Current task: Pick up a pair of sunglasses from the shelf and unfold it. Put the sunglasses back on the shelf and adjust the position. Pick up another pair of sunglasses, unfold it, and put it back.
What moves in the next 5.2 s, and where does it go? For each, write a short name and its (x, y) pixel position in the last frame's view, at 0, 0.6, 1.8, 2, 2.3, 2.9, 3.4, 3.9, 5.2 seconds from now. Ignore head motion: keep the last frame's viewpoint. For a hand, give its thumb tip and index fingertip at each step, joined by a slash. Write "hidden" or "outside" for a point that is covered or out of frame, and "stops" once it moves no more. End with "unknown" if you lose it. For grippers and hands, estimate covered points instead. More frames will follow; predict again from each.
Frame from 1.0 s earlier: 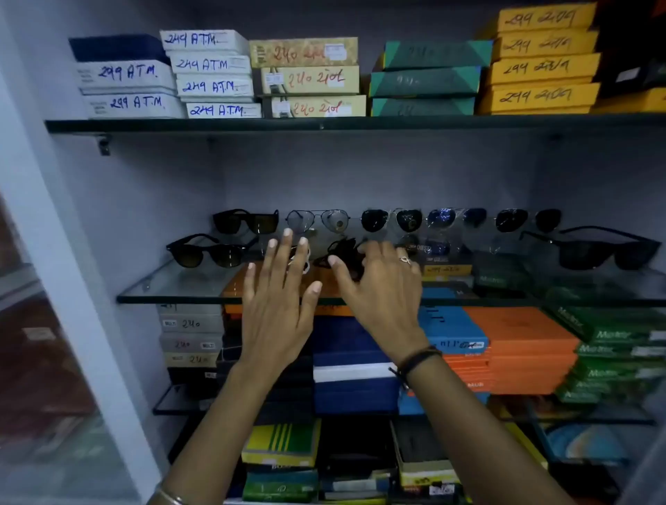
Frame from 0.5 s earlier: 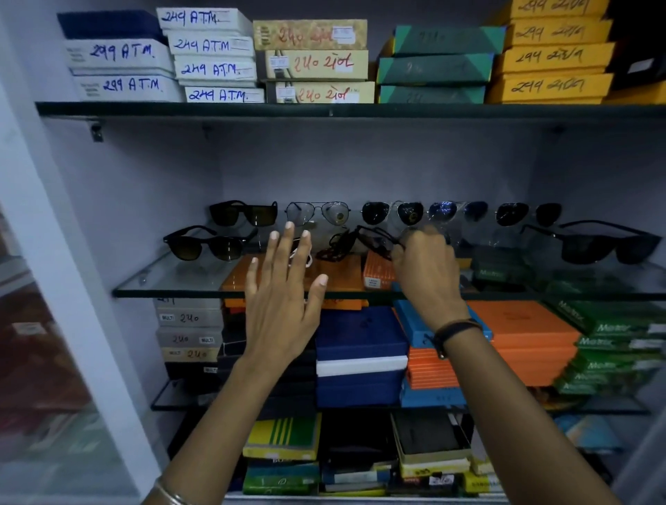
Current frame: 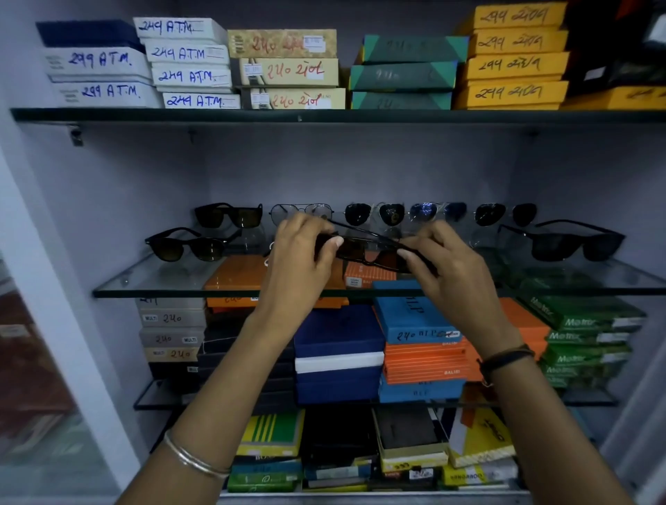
black sunglasses with lens sticker: (373, 250) (381, 269) (467, 245) (468, 247) (470, 246) (477, 245) stops
dark brown-tinted sunglasses: (321, 246) (321, 246) (321, 246) (321, 246) (321, 246) (321, 246) (325, 247) (353, 260) (377, 238)
left hand: (338, 236)/(334, 223) (327, 241)/(326, 245) (433, 233)/(432, 225) (436, 235)/(435, 223) (433, 228)/(431, 211) (307, 239)/(300, 219) (309, 240)/(305, 234) (339, 252)/(335, 246) (345, 237)/(348, 225)
right hand: (403, 251)/(405, 241) (439, 240)/(434, 242) (523, 231)/(514, 226) (524, 232)/(517, 230) (522, 229)/(520, 218) (354, 236)/(350, 225) (340, 251)/(337, 242) (366, 257)/(368, 229) (412, 226)/(406, 219)

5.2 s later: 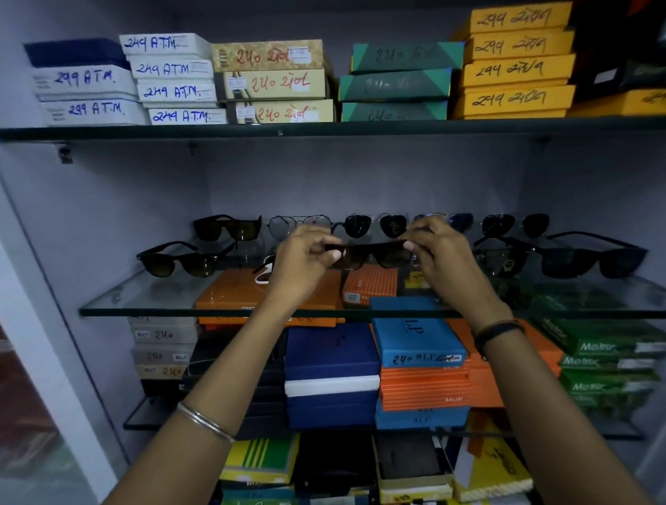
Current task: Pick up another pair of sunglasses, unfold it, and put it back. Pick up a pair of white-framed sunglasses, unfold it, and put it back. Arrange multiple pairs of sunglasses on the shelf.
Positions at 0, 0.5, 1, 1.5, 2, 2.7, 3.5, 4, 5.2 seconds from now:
dark brown-tinted sunglasses: (371, 254) (378, 259) (372, 261) (384, 258) (384, 258) (384, 258) (384, 258) (384, 258) (365, 260)
white-framed sunglasses: (266, 271) (266, 271) (276, 259) (279, 262) (276, 249) (299, 272) (278, 254) (283, 261) (280, 259)
left hand: (338, 252)/(342, 240) (344, 249)/(347, 238) (278, 262)/(269, 248) (256, 257)/(262, 249) (252, 250)/(243, 221) (266, 261)/(265, 258) (235, 232)/(240, 228) (248, 248)/(246, 237) (315, 278)/(293, 238)
right hand: (409, 241)/(403, 233) (415, 248)/(416, 245) (370, 251)/(367, 242) (297, 247)/(292, 222) (304, 248)/(303, 242) (344, 241)/(342, 244) (316, 242)/(313, 237) (314, 250)/(322, 247) (358, 263)/(362, 242)

